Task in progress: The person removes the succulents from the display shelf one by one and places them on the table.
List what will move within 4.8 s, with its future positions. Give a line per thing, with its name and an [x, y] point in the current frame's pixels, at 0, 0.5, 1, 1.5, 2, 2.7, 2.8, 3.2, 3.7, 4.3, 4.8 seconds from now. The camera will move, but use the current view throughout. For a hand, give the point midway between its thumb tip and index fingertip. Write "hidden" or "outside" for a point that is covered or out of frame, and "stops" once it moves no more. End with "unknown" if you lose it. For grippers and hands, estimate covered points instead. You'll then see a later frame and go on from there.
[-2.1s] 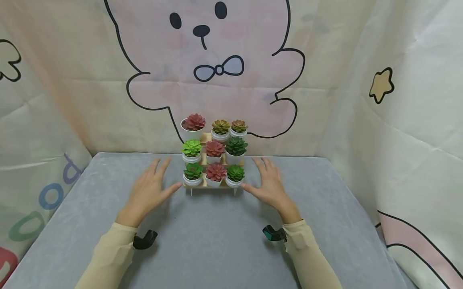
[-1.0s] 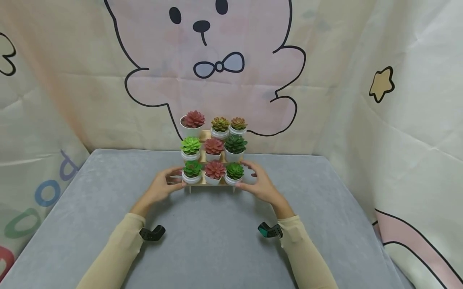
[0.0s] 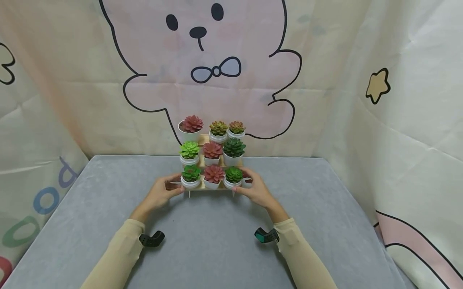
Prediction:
green succulent in round white pot: [233, 177] [233, 177] [234, 177] [247, 178] [242, 195] [209, 210] [206, 211] [200, 209] [193, 210] stops
right hand: [237, 178] [236, 180] [237, 180] [249, 181] [244, 197] [211, 213] [209, 213] [203, 211] [197, 212] [197, 211] [204, 209]

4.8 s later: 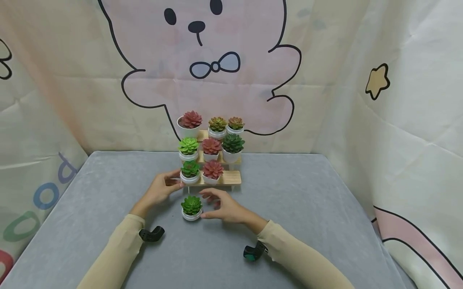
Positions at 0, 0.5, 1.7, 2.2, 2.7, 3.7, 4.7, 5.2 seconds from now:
red succulent in white pot: [213, 172] [213, 172] [213, 172] [212, 172] [213, 172] [219, 188] [217, 204] [217, 204]
right hand: [203, 204] [217, 197] [224, 175] [219, 174] [219, 174] [225, 189] [222, 205] [223, 205]

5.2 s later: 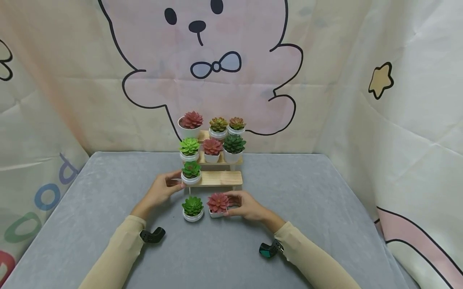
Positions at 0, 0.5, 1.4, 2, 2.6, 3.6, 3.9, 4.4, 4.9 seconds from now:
right hand: [224, 206] [224, 206] [235, 198] [240, 185] [239, 178] [205, 175] [199, 175] [196, 174] [193, 175]

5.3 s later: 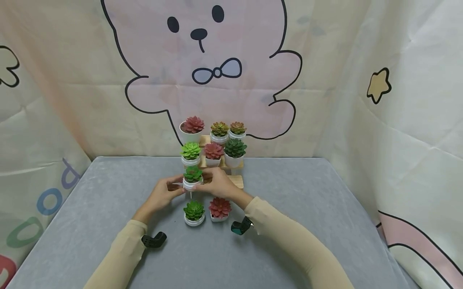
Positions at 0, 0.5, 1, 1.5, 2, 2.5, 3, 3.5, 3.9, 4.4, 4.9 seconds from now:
green succulent in round white pot: [192, 177] [208, 175] [227, 176] [240, 184] [245, 199] [244, 206] stops
right hand: [195, 181] [212, 180] [230, 181] [242, 188] [248, 202] [249, 209] [249, 211] [257, 201] [255, 179] [253, 164] [249, 155]

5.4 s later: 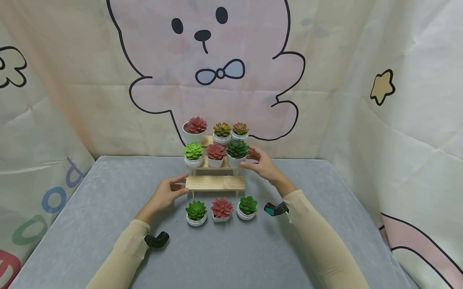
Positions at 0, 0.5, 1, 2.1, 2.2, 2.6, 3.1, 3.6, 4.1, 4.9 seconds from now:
dark green succulent in tall white pot: [237, 152] [237, 151] [237, 152] [241, 153] [242, 153] [239, 157] [229, 174] [220, 190] [209, 208] [195, 238]
right hand: [248, 154] [243, 154] [242, 154] [246, 155] [247, 155] [243, 159] [234, 175] [226, 189] [214, 209] [202, 238]

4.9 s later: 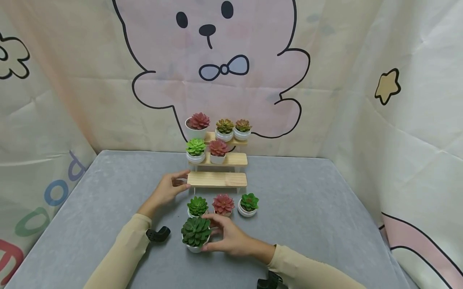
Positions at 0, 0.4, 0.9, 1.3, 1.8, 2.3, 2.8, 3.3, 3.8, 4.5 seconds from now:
right hand: [203, 233] [201, 236] [200, 237] [201, 236] [207, 234] [217, 218] [229, 186] [234, 171] [236, 162] [233, 154]

